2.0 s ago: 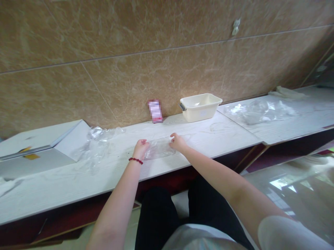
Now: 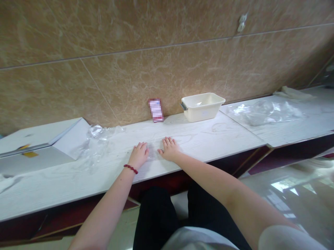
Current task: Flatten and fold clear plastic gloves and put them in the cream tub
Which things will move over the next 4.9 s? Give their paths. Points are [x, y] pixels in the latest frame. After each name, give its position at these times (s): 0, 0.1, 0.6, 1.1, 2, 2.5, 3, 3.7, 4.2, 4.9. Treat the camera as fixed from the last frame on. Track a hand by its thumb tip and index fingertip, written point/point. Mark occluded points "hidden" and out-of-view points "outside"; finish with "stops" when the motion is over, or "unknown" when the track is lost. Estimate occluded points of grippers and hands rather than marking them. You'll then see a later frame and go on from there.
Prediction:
clear plastic glove: [154, 151] [155, 151] [153, 151] [151, 151] [151, 151] [154, 150] [154, 150] [158, 149] [159, 150] [164, 149]
left hand: [147, 149]/[147, 144] [149, 149]/[149, 145] [146, 144]/[146, 142] [146, 149]/[142, 144] [145, 149]/[142, 146] [150, 147]/[148, 142] [153, 146]/[155, 140] [159, 149]/[157, 142] [152, 162]/[154, 144] [167, 161]/[166, 150]

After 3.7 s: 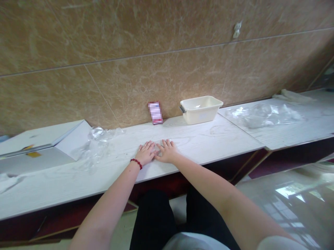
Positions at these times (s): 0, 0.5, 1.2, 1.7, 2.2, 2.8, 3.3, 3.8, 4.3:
clear plastic glove: [157, 151] [157, 151] [162, 151] [162, 144] [156, 138] [157, 134] [157, 137] [158, 135] [157, 131]
left hand: [157, 151]/[156, 144] [150, 164]/[152, 146] [164, 163]/[164, 152] [161, 145]/[165, 144] [149, 131]/[153, 129] [150, 134]/[152, 130] stops
right hand: [155, 157]/[158, 144] [166, 159]/[165, 143] [170, 157]/[171, 158] [170, 140]/[168, 134] [162, 136]/[162, 137] [162, 131]/[160, 130] [163, 129]/[164, 131] [165, 130]/[167, 130] [162, 129]/[164, 130]

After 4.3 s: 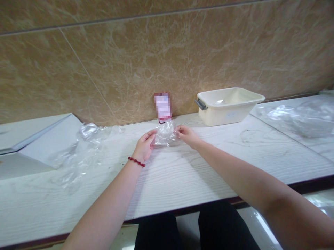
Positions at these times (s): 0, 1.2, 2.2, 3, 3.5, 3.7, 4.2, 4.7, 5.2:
clear plastic glove: [166, 134] [167, 136] [167, 138] [172, 141] [166, 143] stops
left hand: [156, 135]/[156, 131] [159, 138]/[158, 132] [159, 139]/[159, 131] [161, 143]/[160, 136] [164, 146]/[164, 139] [164, 145]/[165, 138] [170, 146]/[168, 138] [168, 146]/[165, 137] [159, 142]/[159, 142]
right hand: [173, 131]/[176, 133] [173, 136]/[173, 135] [174, 134]/[177, 130] [182, 130]/[177, 132] [168, 148]/[166, 139] [169, 148]/[167, 138] [170, 147]/[167, 138] [175, 137]/[173, 132] [173, 139]/[172, 136]

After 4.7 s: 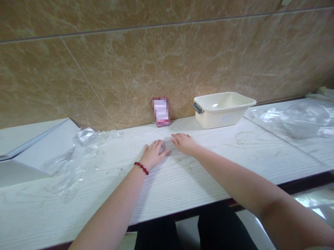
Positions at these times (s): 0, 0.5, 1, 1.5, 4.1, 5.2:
left hand: [167, 150]/[163, 140] [158, 146]/[157, 146] [161, 141]/[160, 140] [161, 139]/[157, 133] [167, 143]/[170, 140] [167, 143]/[169, 141]
right hand: [173, 141]/[171, 136] [172, 142]/[170, 140] [170, 142]/[171, 142] [169, 142]/[170, 144] unknown

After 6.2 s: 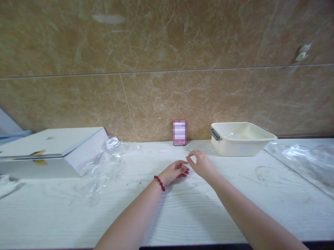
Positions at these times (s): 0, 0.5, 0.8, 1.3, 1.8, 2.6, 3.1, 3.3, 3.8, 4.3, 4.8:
clear plastic glove: hidden hidden [103, 175] [104, 170] [95, 164] [103, 246] [176, 205] [185, 225] [196, 203] [205, 154] [205, 148]
left hand: [187, 168]/[189, 165] [185, 166]/[186, 163] [142, 154]/[142, 150] [98, 161]/[99, 162] [73, 141]/[70, 143] [146, 158]/[142, 158] [137, 162]/[135, 164] [177, 173]/[170, 153] [171, 175]/[176, 167] [189, 142]/[183, 132] [182, 133]/[181, 133]
right hand: [188, 157]/[189, 158] [184, 161]/[183, 162] [185, 161]/[183, 162] [185, 161]/[183, 162] [185, 160]/[183, 162] [158, 194]/[165, 161] [202, 160]/[202, 163] [198, 165]/[198, 163] [209, 165]/[208, 165] [194, 125]/[197, 129] [206, 129]/[204, 129]

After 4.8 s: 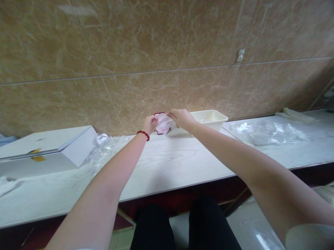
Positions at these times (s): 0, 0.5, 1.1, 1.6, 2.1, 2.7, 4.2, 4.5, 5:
clear plastic glove: [167, 127] [165, 148] [170, 159] [171, 158] [171, 158] [170, 155] [164, 158] [162, 155] [162, 158]
left hand: [158, 122]/[158, 122] [156, 151]/[158, 149] [159, 174]/[162, 169] [189, 188]/[181, 166] [189, 188]/[181, 168] [181, 179]/[173, 162] [147, 154]/[147, 157] [151, 151]/[151, 152] [158, 151]/[155, 152]
right hand: [168, 115]/[170, 116] [168, 159]/[170, 160] [174, 171]/[174, 167] [170, 160]/[164, 158] [166, 153]/[162, 147] [172, 135]/[172, 131] [160, 150]/[158, 151] [160, 152]/[158, 147] [159, 154]/[154, 149]

